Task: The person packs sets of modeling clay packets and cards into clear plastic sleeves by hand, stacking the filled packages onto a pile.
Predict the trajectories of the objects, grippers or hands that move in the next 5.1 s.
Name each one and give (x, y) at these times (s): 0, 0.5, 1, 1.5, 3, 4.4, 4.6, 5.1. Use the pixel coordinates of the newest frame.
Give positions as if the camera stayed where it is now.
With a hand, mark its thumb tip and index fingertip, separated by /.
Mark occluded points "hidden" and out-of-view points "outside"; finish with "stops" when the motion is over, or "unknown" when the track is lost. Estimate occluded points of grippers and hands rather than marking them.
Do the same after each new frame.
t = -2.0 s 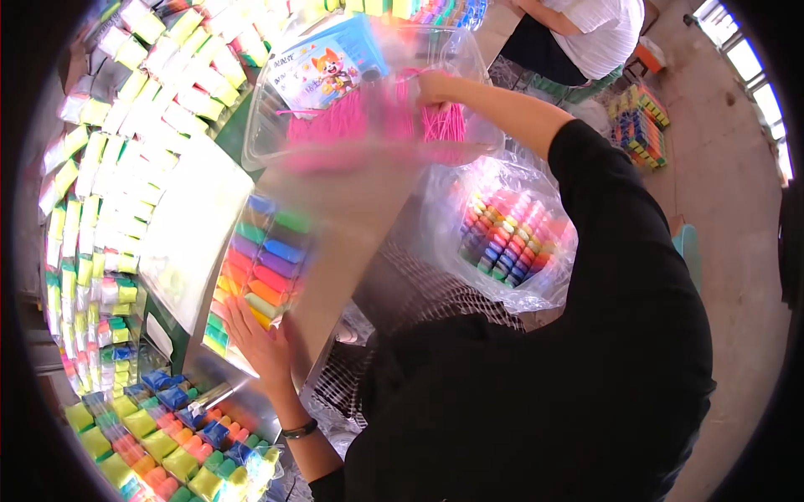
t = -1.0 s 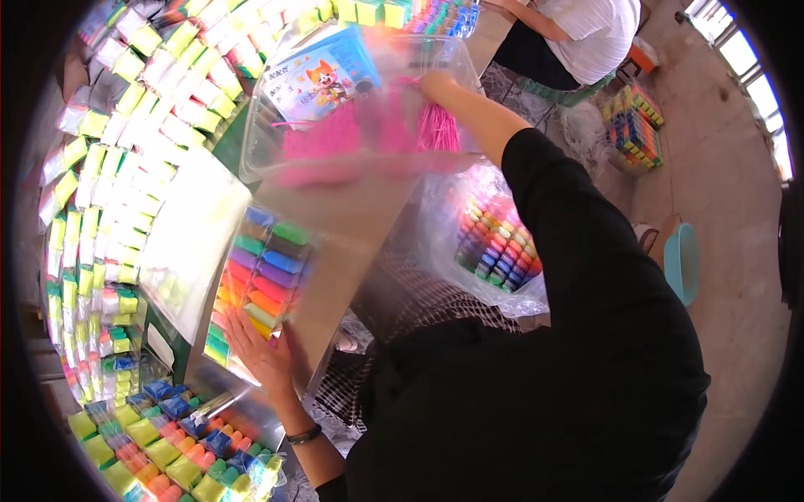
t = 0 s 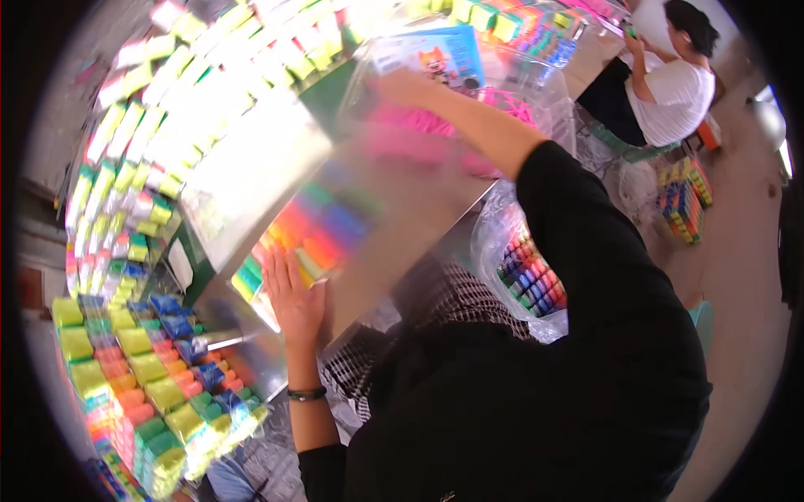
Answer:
clear package of colorful clay packets: (308, 238) (299, 235) (293, 241) (297, 241) (311, 259) (341, 276) (325, 274) (321, 270)
left hand: (319, 283)/(288, 248) (306, 272)/(282, 239) (304, 268)/(276, 238) (305, 272)/(281, 239) (338, 348)/(306, 313) (322, 311)/(294, 283) (338, 311)/(322, 282) (330, 318)/(298, 300)
right hand: (381, 96)/(386, 87) (335, 284)/(332, 281) (343, 331)/(339, 323) (514, 324)/(513, 315) (382, 237)/(368, 200) (439, 254)/(420, 252) (410, 316)/(400, 311) (402, 264)/(376, 244)

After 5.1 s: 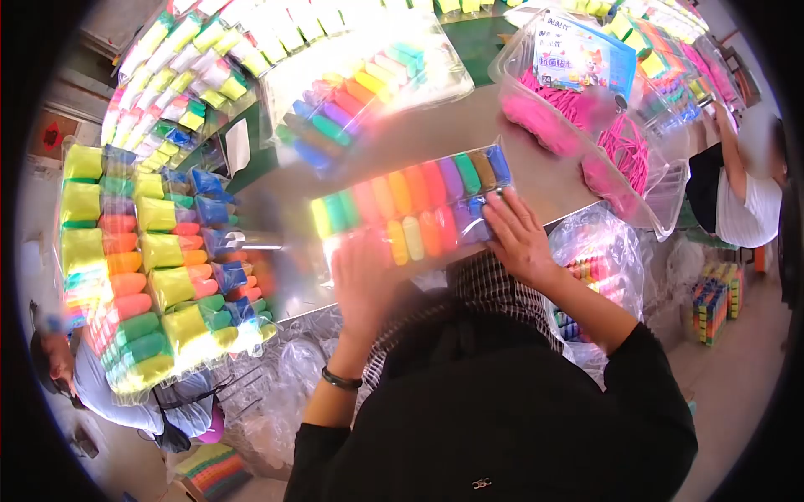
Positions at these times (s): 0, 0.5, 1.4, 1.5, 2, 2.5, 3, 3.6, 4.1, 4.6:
clear package of colorful clay packets: (415, 211) (413, 209) (219, 16) hidden hidden hidden hidden hidden hidden hidden
clear package of colorful clay packets: (352, 103) (352, 103) (352, 103) (352, 103) (355, 98) (344, 92) (343, 104) (346, 141) (371, 395) (365, 470)
left hand: (399, 264)/(376, 233) (371, 272)/(317, 243) (336, 240)/(318, 221) (336, 239)/(318, 219) (310, 164)/(281, 145) (285, 146)/(270, 134) (288, 160)/(280, 146) (300, 225)/(308, 205) (348, 446)/(336, 424) (381, 473)/(382, 470)
right hand: (497, 240)/(486, 210) (530, 243)/(529, 186) (204, 25)/(211, 19) (297, 96)/(266, 69) (339, 119)/(307, 112) (314, 101)/(304, 103) (327, 112)/(310, 111) (454, 148)/(458, 111) (326, 373)/(320, 369) (368, 343)/(366, 342)

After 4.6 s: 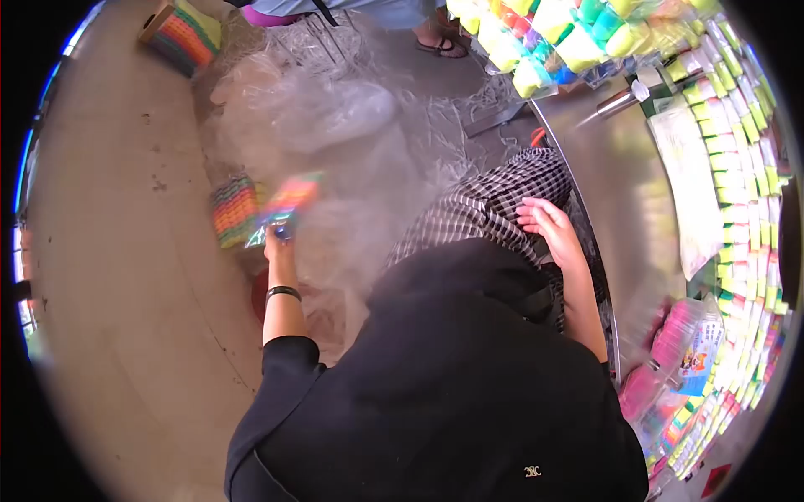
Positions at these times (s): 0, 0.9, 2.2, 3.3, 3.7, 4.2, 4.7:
clear plastic sleeve: hidden hidden (654, 228) (652, 253) (650, 229) (653, 249) (655, 244)
rainbow strip of clay packets: hidden hidden hidden (626, 314) (660, 289) (664, 247) (666, 234)
left hand: (270, 224)/(272, 224) (408, 203)/(398, 207) (617, 184)/(635, 178) (632, 202)/(640, 193) (611, 228)/(629, 221) (614, 212)/(634, 212) (619, 202)/(622, 201)
right hand: (536, 208)/(524, 202) (620, 228)/(620, 213) (622, 246)/(629, 236) (612, 383)/(627, 340) (644, 309)/(652, 305) (617, 248)/(628, 263) (617, 241)/(622, 241)

